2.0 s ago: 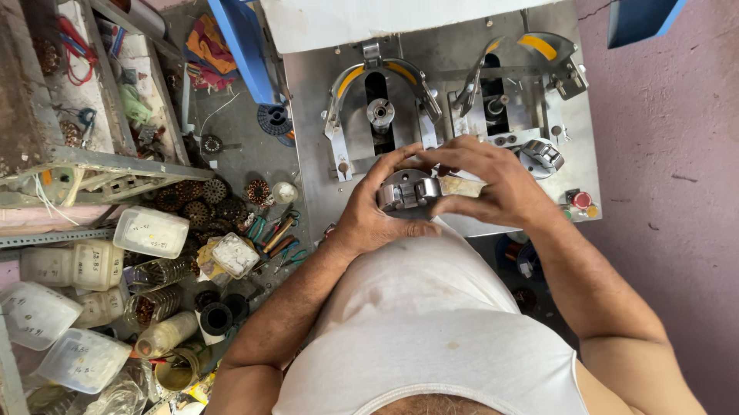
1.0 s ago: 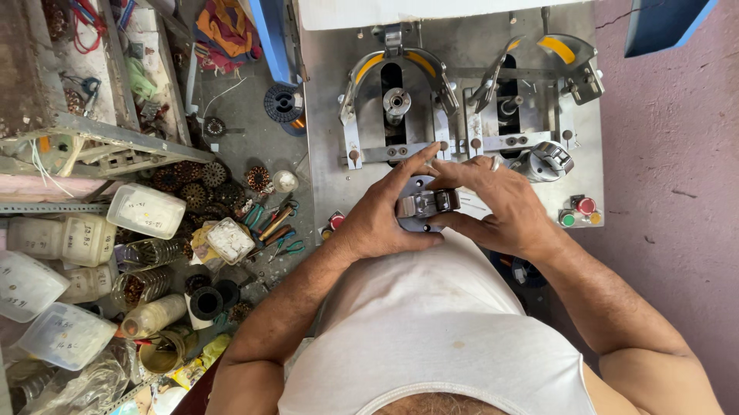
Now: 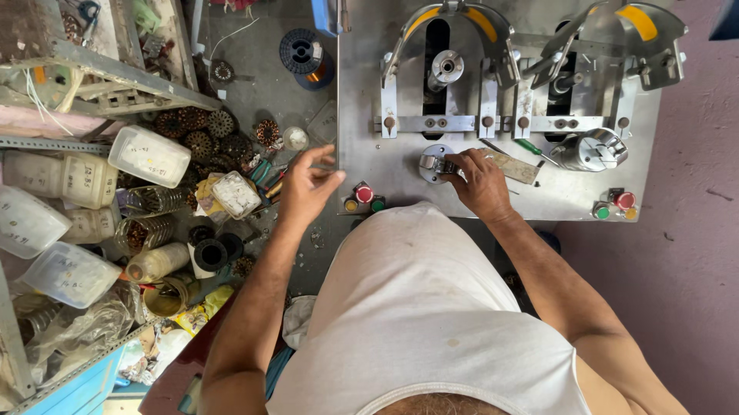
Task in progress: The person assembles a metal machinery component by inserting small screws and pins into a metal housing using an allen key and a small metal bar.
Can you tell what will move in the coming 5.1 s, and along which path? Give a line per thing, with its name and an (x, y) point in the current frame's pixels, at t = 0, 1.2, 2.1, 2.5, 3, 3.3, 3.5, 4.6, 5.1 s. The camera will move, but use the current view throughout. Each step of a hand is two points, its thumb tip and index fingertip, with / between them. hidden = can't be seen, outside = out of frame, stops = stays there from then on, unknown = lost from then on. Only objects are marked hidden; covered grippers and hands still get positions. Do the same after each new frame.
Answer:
round flanged metal fixture with narrow jaws: (438, 164) hidden hidden (424, 180) stops
allen key: hidden hidden hidden hidden hidden (486, 177) (491, 177) (493, 34) hidden
left hand: (343, 176)/(330, 148) (375, 187)/(365, 165) (390, 210)/(380, 190) (339, 156)/(339, 141) (390, 124)/(396, 108) (408, 131)/(414, 119) (430, 156)/(435, 137) (439, 60)/(444, 33) outside
right hand: (443, 177)/(450, 158) (340, 127)/(359, 166) (374, 235)/(377, 212) (532, 133)/(554, 82) (538, 153)/(537, 141) (528, 180)/(525, 174) (505, 187)/(503, 181) (505, 46)/(503, 25) (433, 6)/outside

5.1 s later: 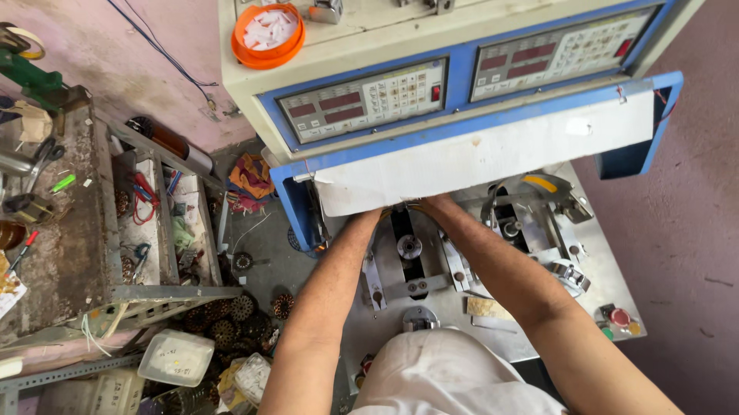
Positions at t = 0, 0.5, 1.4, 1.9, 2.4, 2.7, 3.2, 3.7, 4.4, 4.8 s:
round flanged metal fixture with wide jaws: hidden hidden hidden hidden hidden hidden hidden hidden (411, 281) (477, 342)
cylindrical metal housing: hidden hidden hidden hidden hidden hidden hidden hidden (403, 246) (460, 336)
right hand: (400, 182)/(402, 171) (392, 180)/(394, 169) (396, 178)/(397, 170) (392, 177)/(393, 169) (397, 173)/(397, 165) (411, 183)/(411, 176) (394, 207)/(392, 207) (398, 207)/(402, 213) (412, 305)/(437, 279) (469, 357)/(489, 343)

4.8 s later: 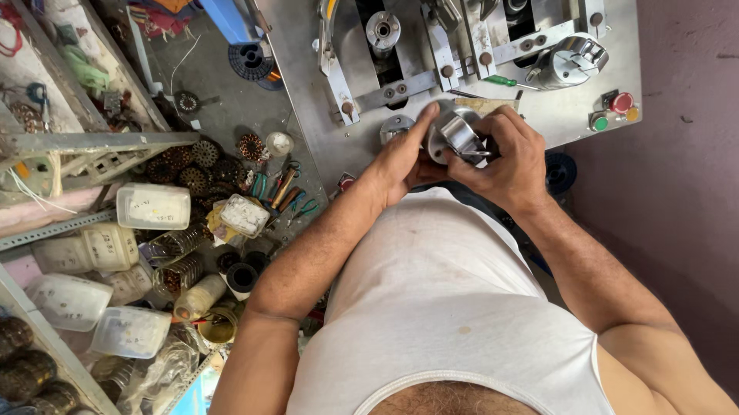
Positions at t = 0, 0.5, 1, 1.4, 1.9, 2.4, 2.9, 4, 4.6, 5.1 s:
round flanged metal fixture with wide jaws: (460, 136) (448, 152) (441, 159) stops
allen key: hidden hidden hidden (458, 154) (462, 161) (467, 110) (460, 146) (459, 137) stops
left hand: (428, 109)/(451, 135) (433, 165)/(433, 152) (462, 189)/(416, 144) (460, 179)/(422, 133) (453, 176)/(435, 138) (454, 174)/(438, 137) (456, 171)/(446, 140) (450, 166)/(445, 147) stops
right hand: (451, 153)/(475, 133) (443, 168)/(465, 157) (471, 149)/(465, 140) (463, 162)/(456, 153) (455, 168)/(451, 160) (464, 149)/(452, 148) (459, 156)/(459, 148) (455, 160)/(456, 147) (456, 160)/(453, 141) (453, 159)/(452, 152)

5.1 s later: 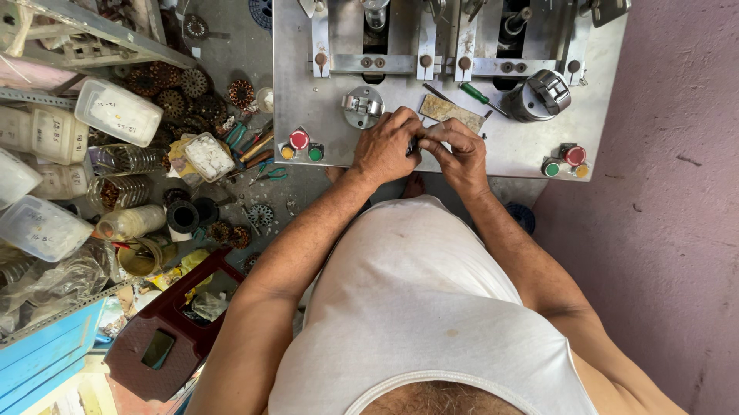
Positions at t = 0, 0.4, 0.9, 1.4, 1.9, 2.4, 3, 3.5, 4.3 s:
round flanged metal fixture with wide jaws: (412, 144) (411, 143) (406, 135) (406, 137) (406, 132) stops
allen key: (430, 122) (429, 122) (463, 134) (499, 132) (465, 142) (427, 152) (425, 150) (426, 145) (427, 136)
small black screw: hidden hidden (450, 135) (467, 136) (484, 137) (501, 139) stops
left hand: (416, 155)/(417, 131) (416, 153)/(417, 131) (427, 136)/(421, 131) (406, 148)/(415, 122) (408, 157)/(398, 118) (399, 156)/(406, 109) (415, 159)/(404, 105) stops
right hand: (419, 145)/(420, 136) (425, 141)/(427, 131) (448, 141)/(450, 127) (503, 142)/(504, 134) (495, 138)/(513, 111) (427, 156)/(422, 145) (424, 154)/(416, 142) (429, 148)/(415, 148) (417, 151)/(424, 144)

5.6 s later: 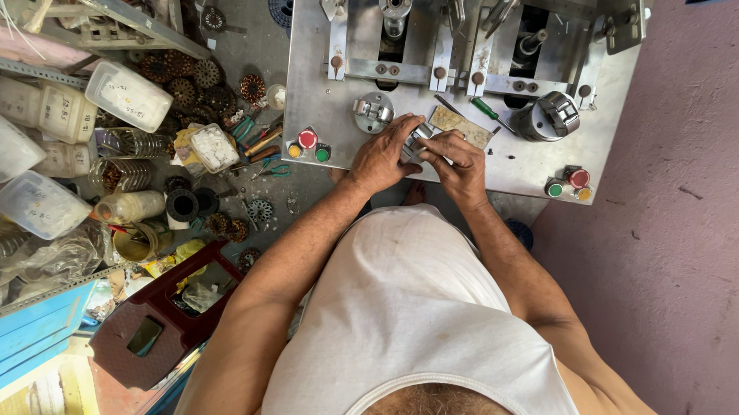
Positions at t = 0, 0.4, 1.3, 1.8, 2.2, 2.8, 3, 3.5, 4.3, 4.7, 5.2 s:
round flanged metal fixture with wide jaws: (418, 139) (416, 140) (416, 139) (416, 138) (413, 139) (421, 140) (415, 146) (424, 153) (385, 145) (347, 133) (327, 120)
cylindrical metal housing: hidden hidden hidden hidden hidden hidden hidden (405, 149) (353, 136) (406, 138) hidden
allen key: hidden (445, 158) (442, 158) (441, 158) (470, 148) (514, 132) (534, 156) (543, 166) stops
left hand: (419, 172)/(421, 117) (419, 173)/(420, 118) (418, 173)/(420, 117) (419, 173)/(418, 117) (419, 171)/(416, 115) (417, 169)/(425, 111) (411, 170)/(423, 120) (428, 182)/(420, 119) (338, 109)/(367, 124) (331, 105)/(334, 116) (309, 102)/(312, 108)
right hand: (420, 155)/(420, 139) (417, 156)/(419, 144) (416, 158)/(419, 147) (418, 159)/(417, 145) (423, 152)/(422, 129) (522, 150)/(523, 142) (539, 161)/(529, 155) (459, 192)/(482, 136) (332, 174)/(365, 111) (326, 161)/(340, 85) (378, 138)/(384, 110)

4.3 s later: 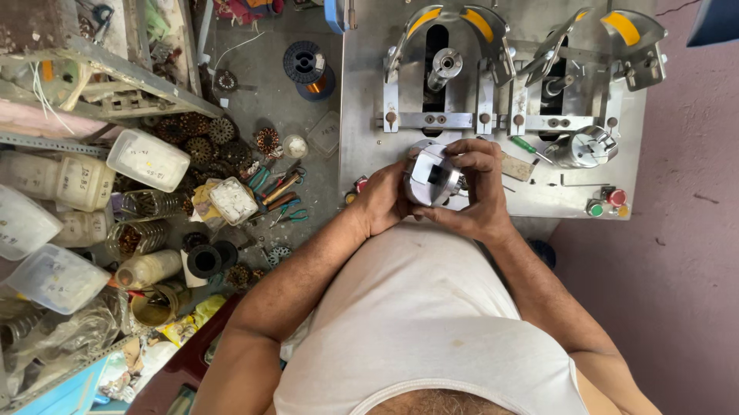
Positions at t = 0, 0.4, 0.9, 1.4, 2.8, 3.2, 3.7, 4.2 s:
round flanged metal fixture with narrow jaws: (437, 153) (437, 153) (425, 157) (427, 160) (448, 179) (443, 172) (438, 170) (451, 176)
round flanged metal fixture with wide jaws: (450, 181) (405, 174) (376, 162) (371, 159) (338, 148) stops
cylindrical metal housing: (425, 176) (476, 174) hidden hidden hidden hidden hidden hidden
left hand: (408, 153)/(432, 164) (394, 149)/(394, 158) (363, 146)/(363, 151) (353, 135)/(348, 141) (441, 192)/(430, 184) (437, 189)/(425, 182) (438, 190)/(426, 184) (436, 186)/(420, 188)
right hand: (417, 213)/(449, 156) (398, 201)/(412, 133) (434, 174)/(438, 148) (438, 169)/(440, 154) (469, 181)/(451, 169) (459, 175)/(445, 163) (454, 166)/(437, 160) (466, 170)/(451, 150)

